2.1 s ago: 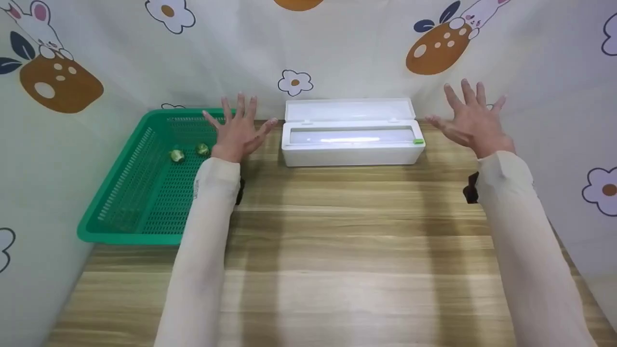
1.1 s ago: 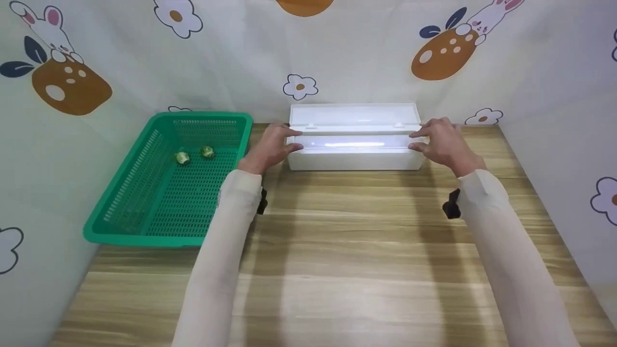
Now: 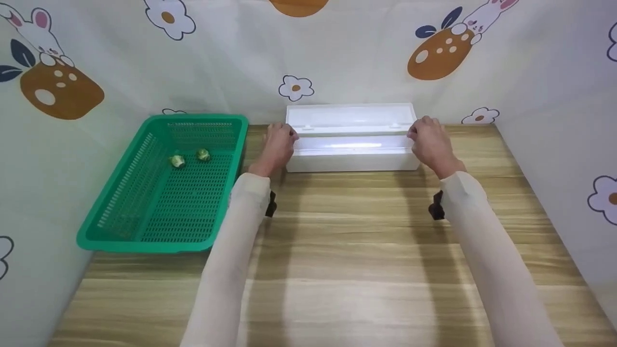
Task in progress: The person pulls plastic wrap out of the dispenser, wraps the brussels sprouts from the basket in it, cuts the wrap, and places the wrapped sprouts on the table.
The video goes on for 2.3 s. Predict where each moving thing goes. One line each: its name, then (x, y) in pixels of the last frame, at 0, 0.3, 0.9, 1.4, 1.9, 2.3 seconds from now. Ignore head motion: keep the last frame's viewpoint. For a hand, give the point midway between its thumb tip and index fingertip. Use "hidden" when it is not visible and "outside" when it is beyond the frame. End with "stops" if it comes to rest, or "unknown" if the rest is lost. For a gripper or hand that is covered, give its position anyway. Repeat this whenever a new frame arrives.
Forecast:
sheet of clear plastic wrap: (353, 141) (353, 137) (353, 135) (355, 121) (357, 105) (357, 94)
left hand: (292, 141) (292, 130) (297, 129) (290, 104) (286, 70) (280, 51)
right hand: (407, 139) (407, 129) (406, 127) (418, 103) (429, 70) (437, 47)

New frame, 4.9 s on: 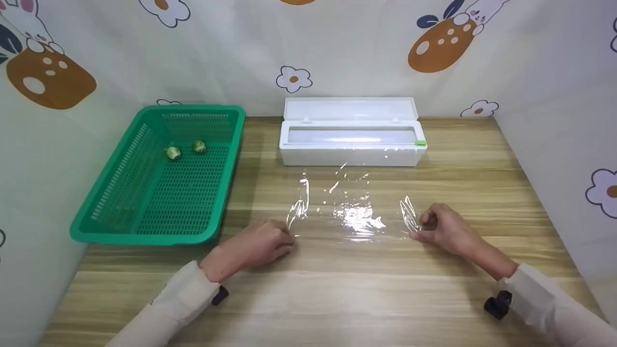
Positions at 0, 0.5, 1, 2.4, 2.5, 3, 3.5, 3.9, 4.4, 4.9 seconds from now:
brussels sprout: (199, 147) (199, 147) (199, 147) (197, 147) (197, 141) (205, 105) (240, 110) (313, 169) (357, 213) (359, 223)
left hand: (290, 249) (244, 167) (204, 127) (191, 144) (193, 140) (201, 106) (237, 112) (308, 171) (356, 215) (358, 223)

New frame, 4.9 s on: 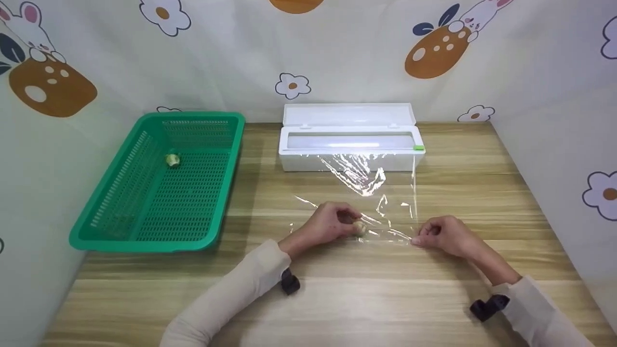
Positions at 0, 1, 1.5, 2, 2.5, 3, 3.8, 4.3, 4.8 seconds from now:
brussels sprout: (359, 227) (357, 212) (357, 212) (357, 212) (355, 211) (352, 194) (353, 178) stops
sheet of clear plastic wrap: (353, 200) (353, 194) (353, 190) (355, 188) (353, 189) (353, 180) stops
left hand: (358, 227) (298, 224) (301, 208) (321, 204) (348, 214) (350, 198) (348, 184) (346, 181) (356, 162)
right hand: (413, 243) (403, 231) (400, 211) (393, 203) (358, 213) (353, 199) (351, 184) (351, 179) (397, 151)

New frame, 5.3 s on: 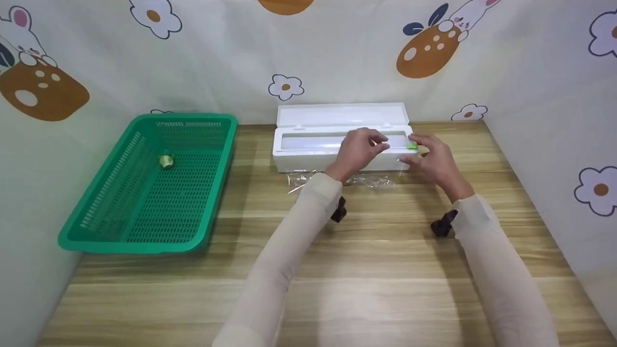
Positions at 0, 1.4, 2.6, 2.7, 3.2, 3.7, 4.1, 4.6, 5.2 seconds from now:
green slide cutter: (413, 147) (408, 147) (307, 150) (297, 150) (285, 150) hidden hidden hidden (283, 151)
left hand: (384, 148) (403, 147) (304, 151) (295, 151) (280, 152) (286, 151) (299, 159) (297, 165) (295, 189)
right hand: (401, 150) (403, 149) (408, 151) (409, 151) (408, 150) (406, 151) (399, 155) (400, 160) (400, 185)

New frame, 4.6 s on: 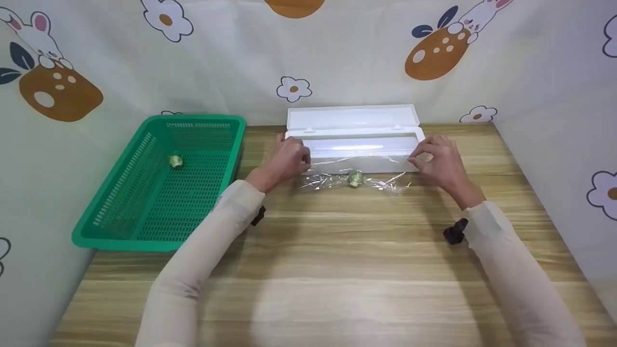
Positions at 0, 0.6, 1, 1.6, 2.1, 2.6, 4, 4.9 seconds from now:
brussels sprout: (355, 178) (355, 178) (355, 178) (355, 178) (355, 180) (355, 178) (359, 183) (360, 203)
sheet of clear plastic wrap: (356, 174) (355, 180) (356, 183) (354, 181) (355, 180) (355, 178) (359, 183) (358, 193)
left hand: (303, 166) (301, 190) (302, 197) (333, 173) (344, 184) (347, 187) (353, 186) (355, 206)
right hand: (408, 163) (407, 188) (404, 194) (382, 176) (361, 181) (356, 185) (361, 193) (355, 205)

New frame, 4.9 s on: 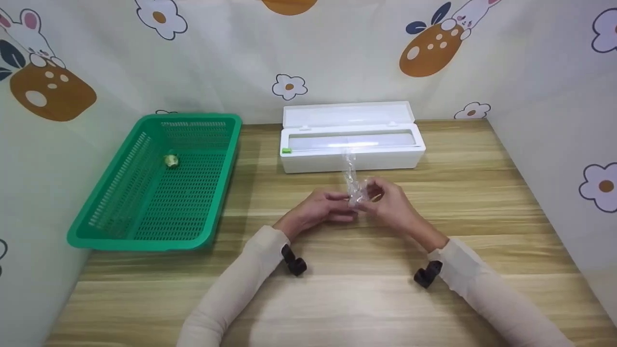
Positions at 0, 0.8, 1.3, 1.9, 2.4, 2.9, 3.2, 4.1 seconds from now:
brussels sprout: (357, 200) (358, 201) (352, 203) (349, 197) (352, 198) (347, 190) (349, 200) (347, 198)
sheet of clear plastic wrap: (355, 190) (356, 195) (353, 203) (349, 197) (352, 198) (347, 190) (349, 200) (347, 198)
left hand: (352, 203) (350, 204) (345, 196) (347, 191) (347, 196) (340, 190) (342, 199) (343, 198)

